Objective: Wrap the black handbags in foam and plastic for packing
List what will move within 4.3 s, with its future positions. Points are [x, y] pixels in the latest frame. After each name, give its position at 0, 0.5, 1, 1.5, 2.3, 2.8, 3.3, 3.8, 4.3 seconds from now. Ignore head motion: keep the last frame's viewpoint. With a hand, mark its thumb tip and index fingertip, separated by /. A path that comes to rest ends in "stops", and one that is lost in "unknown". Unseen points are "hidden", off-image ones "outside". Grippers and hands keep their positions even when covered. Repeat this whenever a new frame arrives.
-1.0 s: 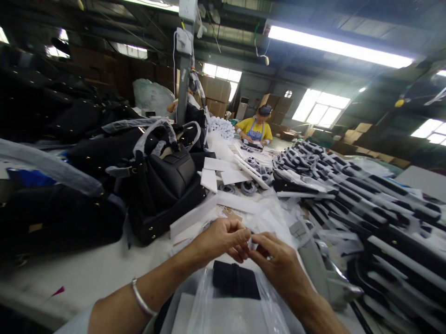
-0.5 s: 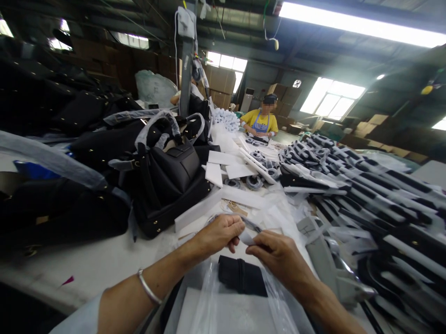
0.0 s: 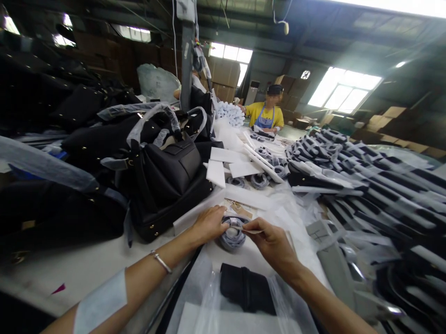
left hand: [226, 226]/[227, 215] [231, 222]/[231, 219] [233, 219]/[236, 214] [233, 198]/[231, 218] [245, 210]/[237, 217] [245, 221]/[241, 208] [240, 232]/[237, 226] [241, 230]/[238, 226] [240, 222]/[238, 223]
right hand: [247, 231]/[246, 231] [249, 242]/[242, 244] [244, 222]/[234, 221] [241, 219]/[233, 208] [244, 217]/[245, 218] [243, 220]/[250, 222] [244, 222]/[241, 222] [248, 221]/[241, 224] [245, 237]/[235, 218]

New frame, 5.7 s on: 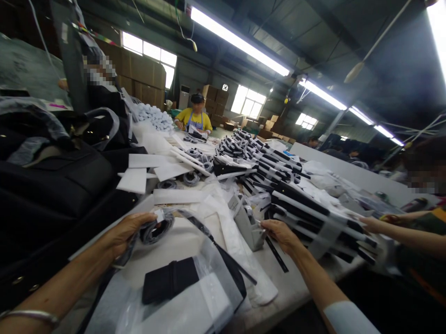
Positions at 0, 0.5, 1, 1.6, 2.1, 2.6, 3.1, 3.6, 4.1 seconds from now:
black handbag wrapped in foam and plastic with coiled strap: [180, 297] [174, 301] [168, 305] [154, 313] [157, 315] [159, 313] [166, 308] [170, 295] [174, 299]
short strip of clear tape: [261, 225] [268, 236] [263, 238] [159, 223] [160, 226] [158, 219] hidden hidden hidden
right hand: [260, 222]/[261, 227] [273, 237]/[274, 243] [262, 238]/[263, 241] [157, 224]/[166, 233] [157, 229]/[172, 226] [159, 223]/[165, 214] [163, 214]/[162, 216] [174, 221]/[174, 201] [207, 286]/[203, 258]

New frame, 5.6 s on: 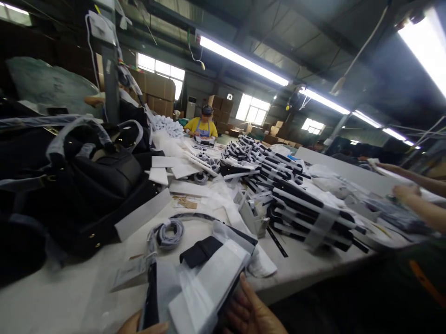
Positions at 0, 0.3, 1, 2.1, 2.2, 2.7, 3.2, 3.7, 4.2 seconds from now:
black handbag wrapped in foam and plastic with coiled strap: [206, 276] [203, 281] [204, 279] [207, 276] [207, 277] [204, 283] [202, 292] [206, 294] [201, 276]
right hand: [247, 273]/[230, 290] [234, 265]/[215, 279] [233, 280]/[233, 290] [238, 246]/[236, 232] [238, 246]/[236, 234] [237, 246]/[240, 243] [235, 244]/[239, 237] [241, 288]/[233, 293] [224, 255]/[218, 269]

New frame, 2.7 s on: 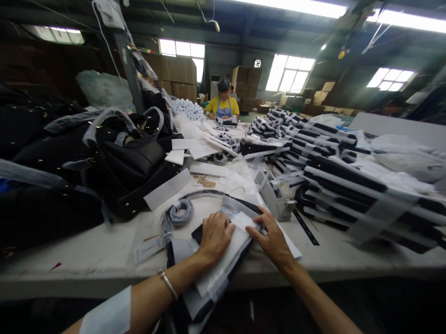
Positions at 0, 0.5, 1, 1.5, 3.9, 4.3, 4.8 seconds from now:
black handbag wrapped in foam and plastic with coiled strap: [215, 254] [215, 260] [213, 264] [210, 248] hidden hidden hidden
left hand: [232, 225]/[229, 230] [235, 224]/[232, 225] [218, 303]/[223, 251] [206, 304]/[214, 249] [280, 193]/[300, 172] [296, 183]/[312, 179] [322, 164]/[330, 166]
right hand: [250, 226]/[255, 224] [247, 224]/[253, 218] [247, 267]/[243, 268] [233, 233]/[228, 245] [307, 158]/[298, 161] [356, 153]/[355, 150] [334, 182]/[328, 170]

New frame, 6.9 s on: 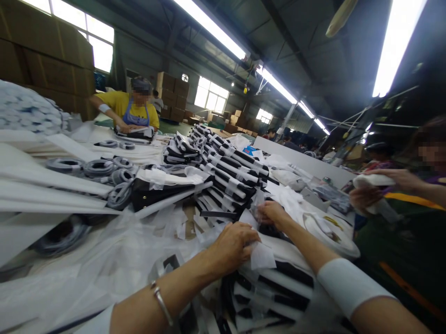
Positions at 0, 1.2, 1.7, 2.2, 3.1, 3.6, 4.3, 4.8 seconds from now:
black handbag with loose white wrapping: [282, 249] [306, 268] [306, 270] [295, 260] [299, 264] [298, 265] [292, 262] [286, 264]
left hand: [251, 247]/[261, 246] [255, 252]/[258, 256] [261, 230]/[255, 238] [249, 217]/[250, 211] [250, 254]/[265, 254] [259, 262]/[257, 251] [252, 271]/[255, 255] [240, 264]/[246, 249]
right hand: [254, 201]/[254, 206] [263, 247]/[259, 256] [261, 259]/[263, 273] [269, 264]/[255, 265] [267, 266]/[259, 270] [270, 242]/[272, 259] [278, 314]/[258, 309] [253, 232]/[255, 244]

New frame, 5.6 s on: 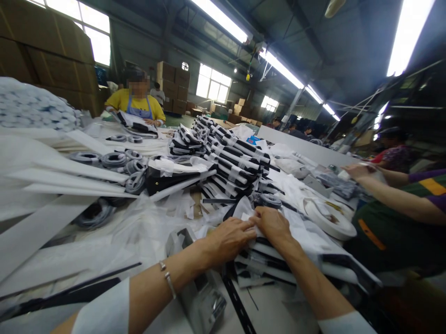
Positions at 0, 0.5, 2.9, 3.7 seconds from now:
black handbag with loose white wrapping: [288, 236] [290, 235] [289, 230] [281, 227]
left hand: [246, 243]/[250, 242] [247, 239]/[252, 236] [254, 243]/[250, 235] [256, 247]/[251, 236]

